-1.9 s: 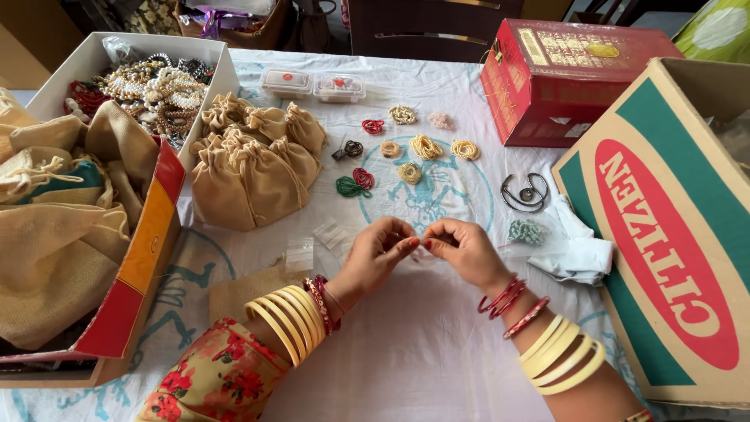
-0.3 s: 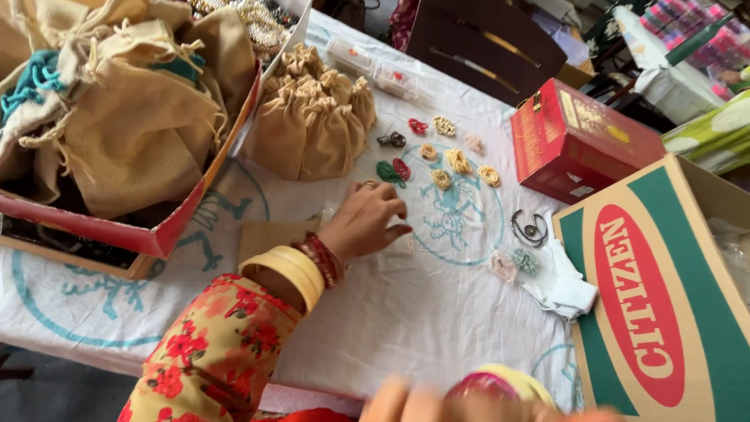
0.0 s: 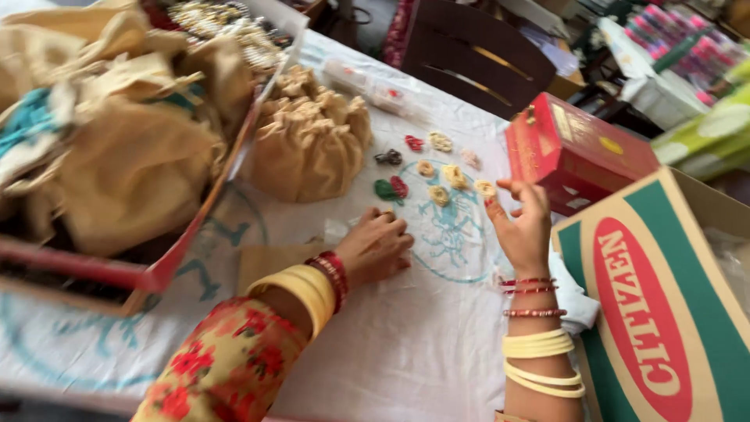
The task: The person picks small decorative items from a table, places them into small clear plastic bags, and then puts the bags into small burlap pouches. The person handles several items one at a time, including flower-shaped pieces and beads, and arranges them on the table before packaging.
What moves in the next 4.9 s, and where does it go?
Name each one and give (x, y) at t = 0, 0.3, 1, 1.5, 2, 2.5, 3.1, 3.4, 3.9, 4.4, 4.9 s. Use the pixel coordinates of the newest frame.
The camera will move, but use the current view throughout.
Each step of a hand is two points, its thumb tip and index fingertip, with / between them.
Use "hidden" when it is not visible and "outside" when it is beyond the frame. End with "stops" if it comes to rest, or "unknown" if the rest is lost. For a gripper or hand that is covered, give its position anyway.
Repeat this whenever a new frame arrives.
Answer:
coiled black cord necklace: (524, 242) (520, 245) (477, 248) stops
small clear plastic bag: hidden hidden hidden hidden (405, 251) (418, 241) (391, 275) (412, 240) (421, 249) (416, 251) (424, 250)
left hand: (409, 264)/(403, 247) (407, 258)/(395, 241) (424, 256)/(418, 225) (409, 274)/(410, 255) (407, 245)/(415, 233) (425, 234)/(416, 204) (397, 220)/(382, 206) (411, 248)/(406, 244) (427, 261)/(419, 246) (421, 258)/(402, 251) (419, 272)/(429, 232)
right hand: (489, 200)/(499, 184) (523, 250)/(533, 236) (478, 234)/(482, 214) (526, 240)/(524, 234) (665, 240)/(716, 213) (425, 241)/(419, 229) (438, 233)/(436, 230) (426, 244)/(425, 230) (426, 251)/(428, 239) (430, 256)/(432, 242) (424, 278)/(419, 266)

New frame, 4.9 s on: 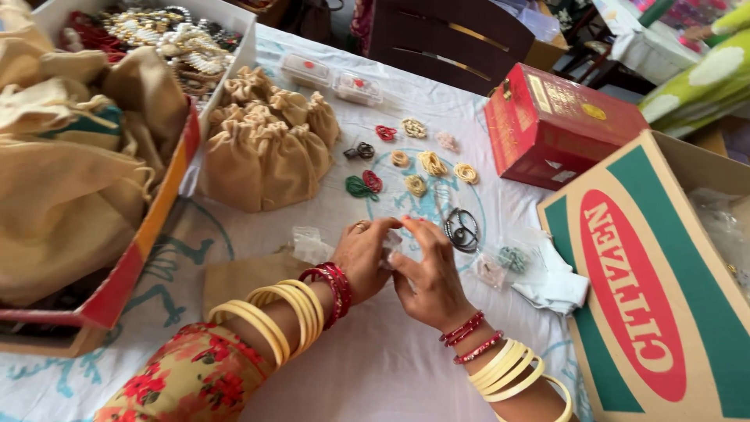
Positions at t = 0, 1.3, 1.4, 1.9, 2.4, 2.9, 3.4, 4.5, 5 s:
small clear plastic bag: (393, 241) (388, 258) (386, 261) (383, 252) (388, 255) (380, 256) (386, 257) (399, 258) (410, 247)
pale gold bead coil: (415, 184) (407, 189) (409, 198) (431, 229) (413, 248) (390, 255) (388, 257) hidden (402, 252)
left hand: (393, 264)/(399, 220) (398, 261)/(402, 251) (400, 264)/(400, 257) (404, 271)/(381, 252) (405, 268)/(398, 242) (404, 270)/(401, 247) (406, 277)/(404, 253) (405, 282)/(404, 221) (391, 246)/(387, 238)
right hand: (395, 271)/(387, 259) (407, 197)/(394, 177) (407, 202)/(400, 190) (419, 231)/(416, 222) (409, 256)/(407, 235) (395, 262)/(395, 250) (387, 294)/(383, 245) (409, 267)/(406, 262) (414, 249)/(415, 231)

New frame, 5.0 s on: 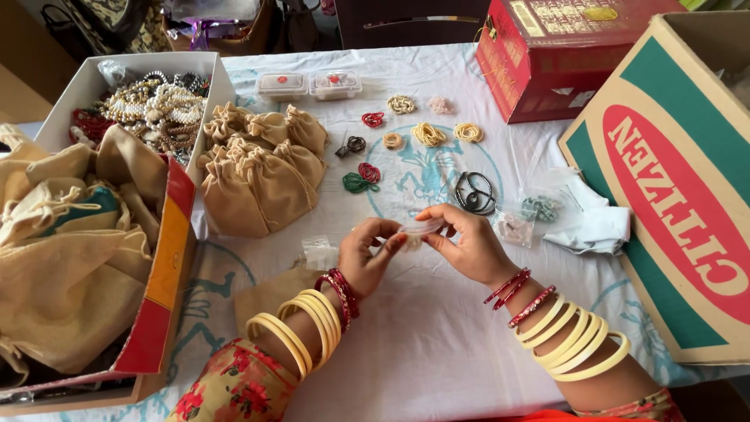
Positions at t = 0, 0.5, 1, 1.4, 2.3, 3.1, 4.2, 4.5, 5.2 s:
small clear plastic bag: (416, 234) (413, 246) (418, 246) (421, 242) (532, 183) stops
pale gold bead coil: (412, 241) (414, 251) (420, 249) (421, 247) (531, 182) stops
small clear plastic bag: hidden hidden hidden hidden (389, 240) (404, 229) (418, 256) (415, 249) (405, 251)
left hand: (403, 237)/(399, 230) (409, 249)/(398, 224) (409, 255)/(401, 243) (399, 244)/(401, 239) (404, 250)/(403, 230) (404, 238)/(403, 225) (408, 258)/(417, 238) (404, 242)/(409, 232) (413, 251)/(405, 245)
right hand: (426, 234)/(423, 217) (420, 236)/(417, 229) (424, 226)/(426, 228) (438, 223)/(436, 222) (463, 212)/(465, 194) (422, 242)/(422, 208) (431, 240)/(428, 236) (426, 243)/(425, 237) (414, 251)/(413, 238)

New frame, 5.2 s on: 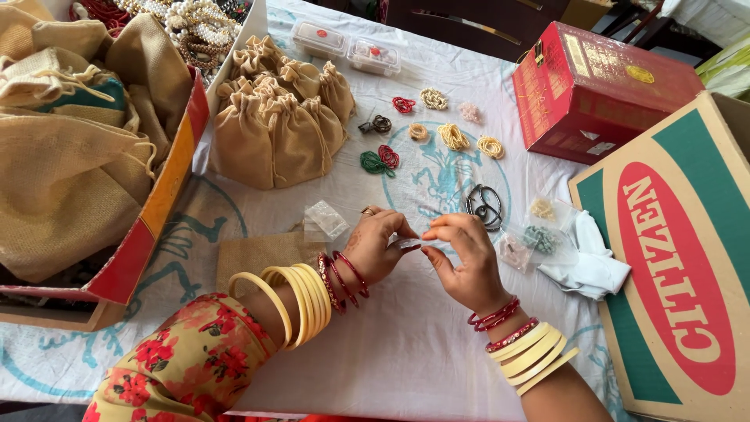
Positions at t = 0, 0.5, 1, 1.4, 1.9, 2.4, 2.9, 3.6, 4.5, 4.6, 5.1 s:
small clear plastic bag: (411, 244) (408, 246) (408, 245) (408, 247) (414, 245) (415, 241) (408, 244) (420, 241) (419, 260) stops
left hand: (415, 247)/(409, 238) (418, 248)/(404, 237) (418, 248)/(404, 239) (422, 253)/(408, 239) (427, 256)/(426, 235) (422, 252)/(422, 237) (419, 252)/(412, 243) (418, 244)/(417, 234) (431, 294)/(439, 245) (428, 296)/(436, 247) (434, 286)/(428, 255)
right hand: (424, 247)/(429, 233) (424, 248)/(428, 244) (422, 249)/(425, 242) (425, 251)/(423, 243) (432, 245)/(431, 242) (422, 254)/(426, 245) (425, 246)/(435, 242) (428, 246)/(431, 243) (426, 264)/(421, 260) (425, 267)/(418, 265) (429, 266)/(416, 269)

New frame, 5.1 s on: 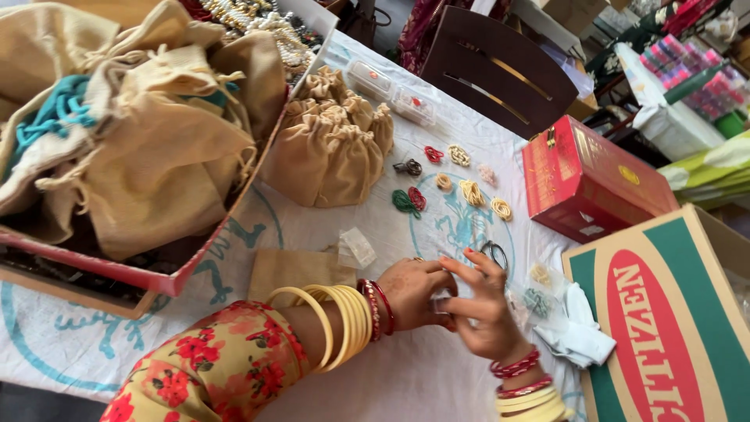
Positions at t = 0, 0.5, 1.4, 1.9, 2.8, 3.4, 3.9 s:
small clear plastic bag: (442, 302) (433, 280) (441, 295) (438, 305) (438, 314) (445, 305) (451, 294)
peach bead coil: (443, 183) (442, 189) (454, 292) (442, 303) (438, 315) (445, 305) (450, 297)
left hand: (451, 326)/(449, 296) (442, 285)/(441, 269) (456, 317)/(454, 288) (454, 326)/(459, 301) (450, 343)/(465, 292) (454, 342)/(471, 281) (449, 311)/(457, 294)
right hand: (451, 306)/(440, 307) (441, 191)/(439, 170) (467, 287)/(466, 275) (454, 306)/(455, 293) (459, 331)/(447, 320) (458, 316)/(455, 311) (470, 294)/(472, 284)

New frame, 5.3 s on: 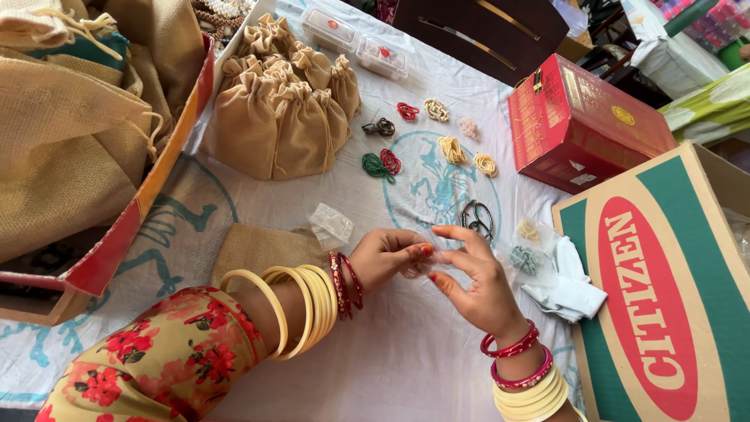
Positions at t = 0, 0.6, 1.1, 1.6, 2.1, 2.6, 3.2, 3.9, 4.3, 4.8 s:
small clear plastic bag: (422, 260) (434, 254) (531, 223) (525, 225) stops
peach bead coil: (416, 267) (430, 260) (528, 224) (523, 226) stops
small clear plastic bag: hidden hidden hidden hidden (343, 226) (408, 214) (378, 228) hidden hidden hidden
left hand: (423, 246)/(433, 254) (430, 275)/(435, 263) (425, 261)/(426, 258) (423, 242)/(424, 236) (322, 232)/(328, 218) (398, 201)/(399, 196) (374, 226)/(371, 219) (423, 288)/(443, 274) (426, 273)/(431, 267) (394, 238)/(401, 214)
right hand: (431, 279)/(429, 259) (445, 258)/(444, 242) (532, 223)/(533, 214) (527, 224)/(546, 202) (454, 238)/(451, 232) (448, 245)/(452, 233) (428, 294)/(426, 286) (426, 298)/(415, 292) (440, 263)/(429, 263) (405, 276)/(384, 260)

